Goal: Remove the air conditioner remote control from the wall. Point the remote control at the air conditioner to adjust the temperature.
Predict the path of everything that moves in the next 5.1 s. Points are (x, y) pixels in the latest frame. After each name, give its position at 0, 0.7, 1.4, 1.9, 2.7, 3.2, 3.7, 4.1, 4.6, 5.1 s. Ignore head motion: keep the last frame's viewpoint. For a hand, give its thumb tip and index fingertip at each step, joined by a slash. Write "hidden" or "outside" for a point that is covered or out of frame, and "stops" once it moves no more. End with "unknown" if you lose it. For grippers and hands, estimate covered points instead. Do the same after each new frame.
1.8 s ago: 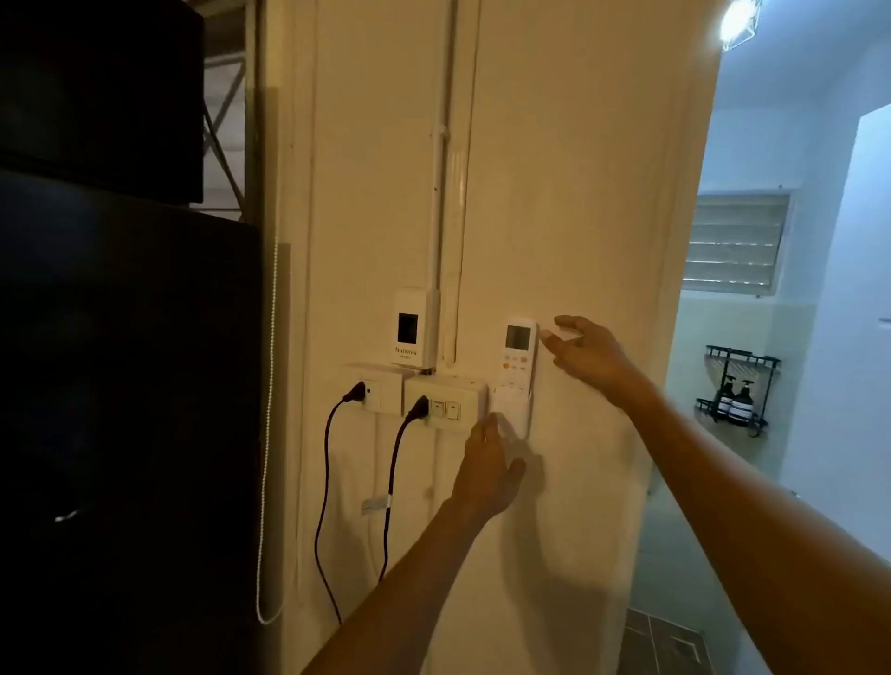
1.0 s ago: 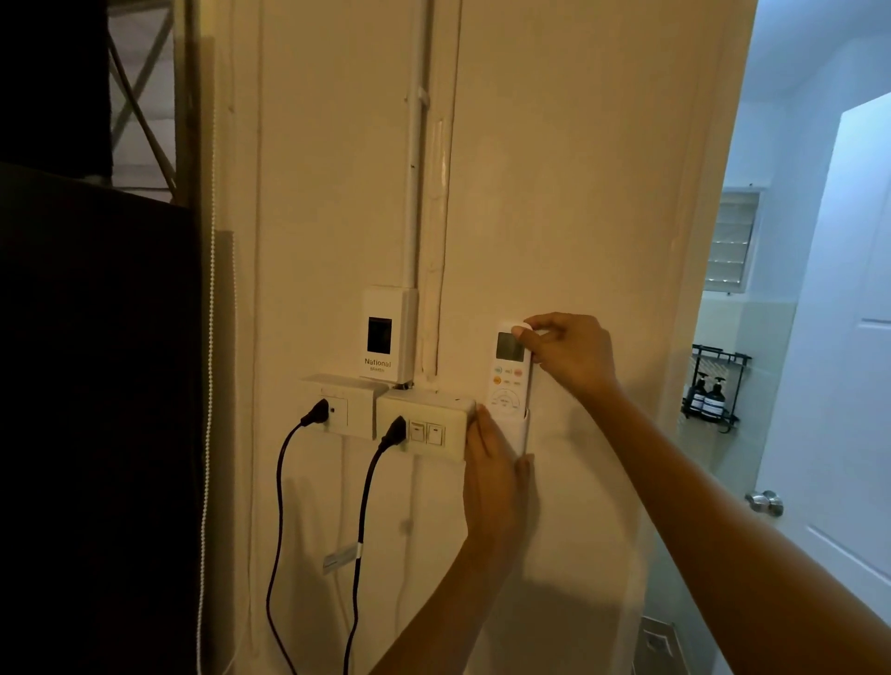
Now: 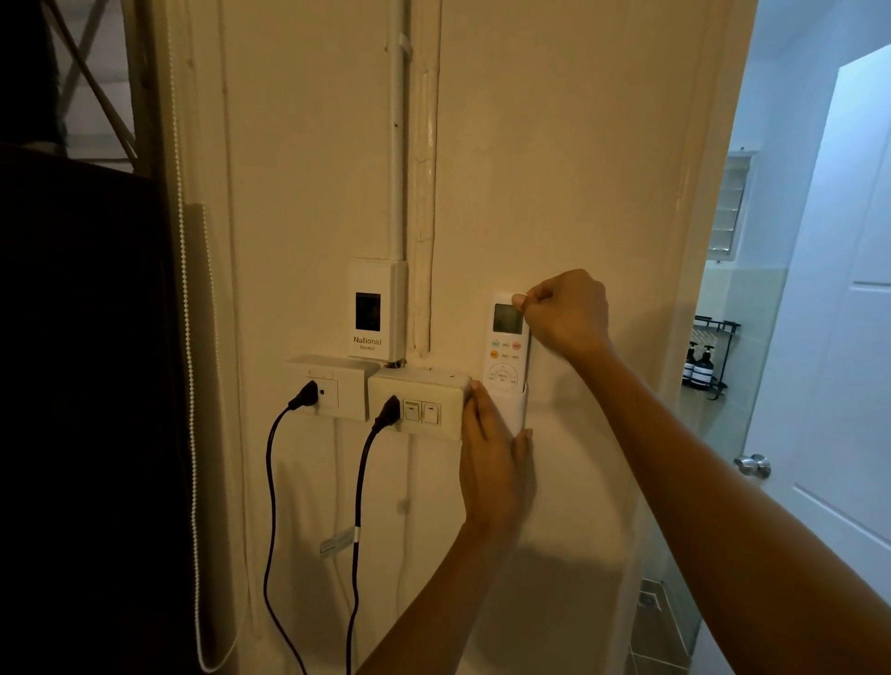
white AUX air conditioner remote: (505, 363) (509, 333) (534, 332) (514, 386) (430, 516) outside hidden hidden hidden hidden
left hand: (529, 426)/(477, 382) (528, 425)/(476, 381) (518, 427)/(491, 379) (501, 389)/(515, 391) (395, 526)/(429, 534) unknown
right hand: (516, 294)/(519, 309) (521, 261)/(524, 276) (543, 252)/(550, 268) (521, 300)/(524, 311) (472, 467)/(448, 482) outside unknown

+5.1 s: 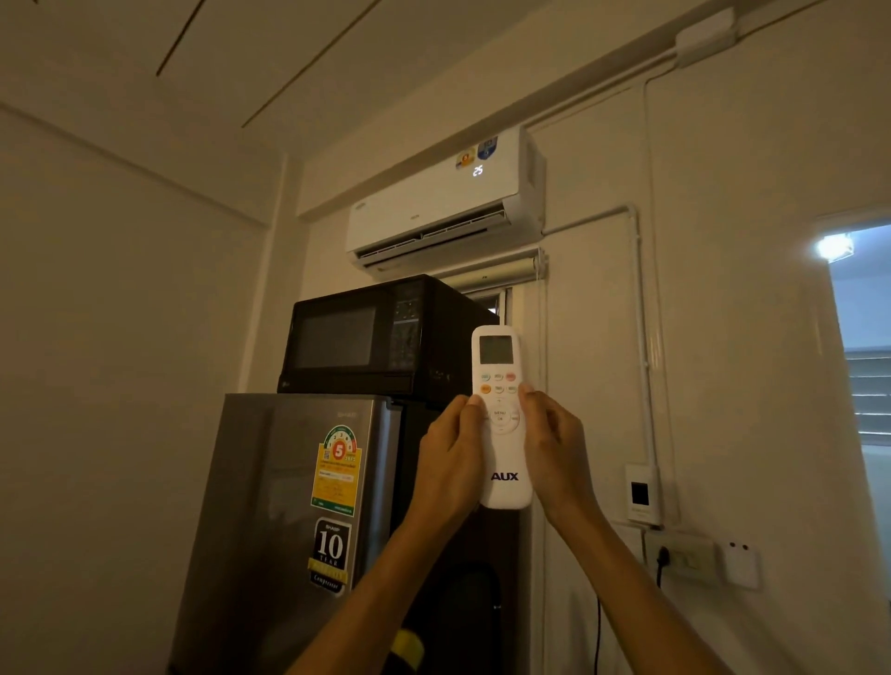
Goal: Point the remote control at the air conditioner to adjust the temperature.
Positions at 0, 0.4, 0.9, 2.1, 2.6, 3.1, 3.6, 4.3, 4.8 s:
white AUX air conditioner remote: (500, 415) (499, 418) (495, 417) (491, 399) stops
left hand: (479, 398)/(495, 407) (475, 399)/(491, 408) (472, 398)/(488, 408) (468, 383)/(485, 391) (466, 381)/(483, 389) (465, 382)/(482, 387) (465, 379)/(480, 382) (464, 384)/(482, 390) (463, 384)/(482, 390)
right hand: (523, 388)/(513, 394) (509, 389)/(502, 392) (504, 390)/(500, 395) (501, 371)/(493, 377) stops

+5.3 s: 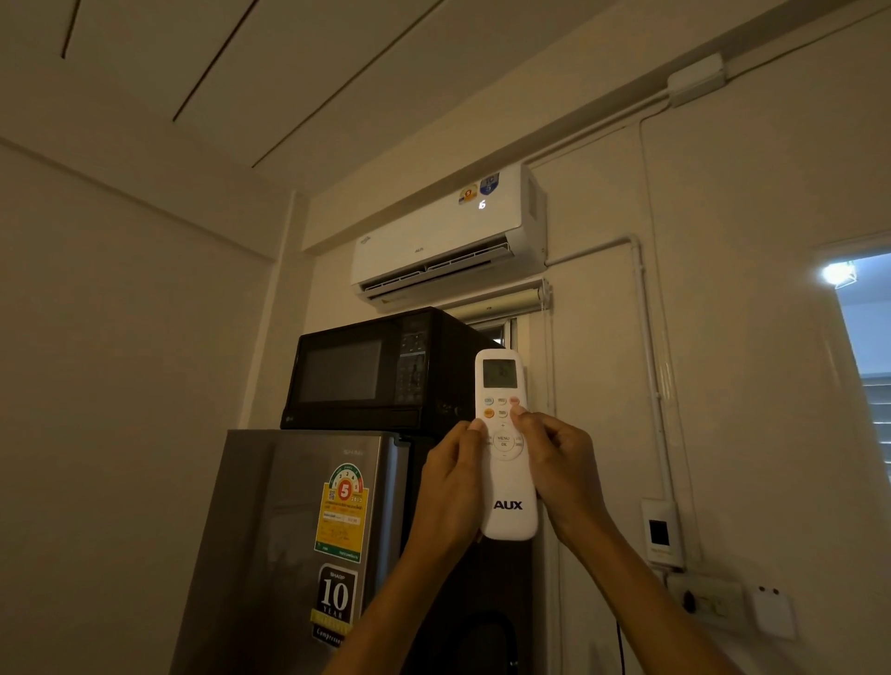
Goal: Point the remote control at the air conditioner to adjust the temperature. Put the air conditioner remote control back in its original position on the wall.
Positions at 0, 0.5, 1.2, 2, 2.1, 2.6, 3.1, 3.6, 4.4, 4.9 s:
white AUX air conditioner remote: (504, 441) (502, 445) (502, 459) (522, 554) (531, 585) (617, 672) outside (770, 666) (785, 554) (764, 546)
left hand: (482, 425)/(503, 432) (480, 427)/(499, 434) (481, 441)/(500, 449) (499, 536)/(519, 550) (507, 566)/(527, 579) (596, 657)/(615, 668) (725, 674)/outside (750, 652)/(766, 670) (796, 633)/(758, 599) (800, 628)/(746, 591)
right hand: (517, 408)/(512, 416) (514, 412)/(509, 420) (513, 425)/(511, 434) (533, 521)/(528, 527) (541, 550)/(533, 556) (625, 636)/(612, 644) (736, 588)/(721, 608) (757, 588)/(755, 609) (786, 505)/(789, 522) (761, 498)/(764, 508)

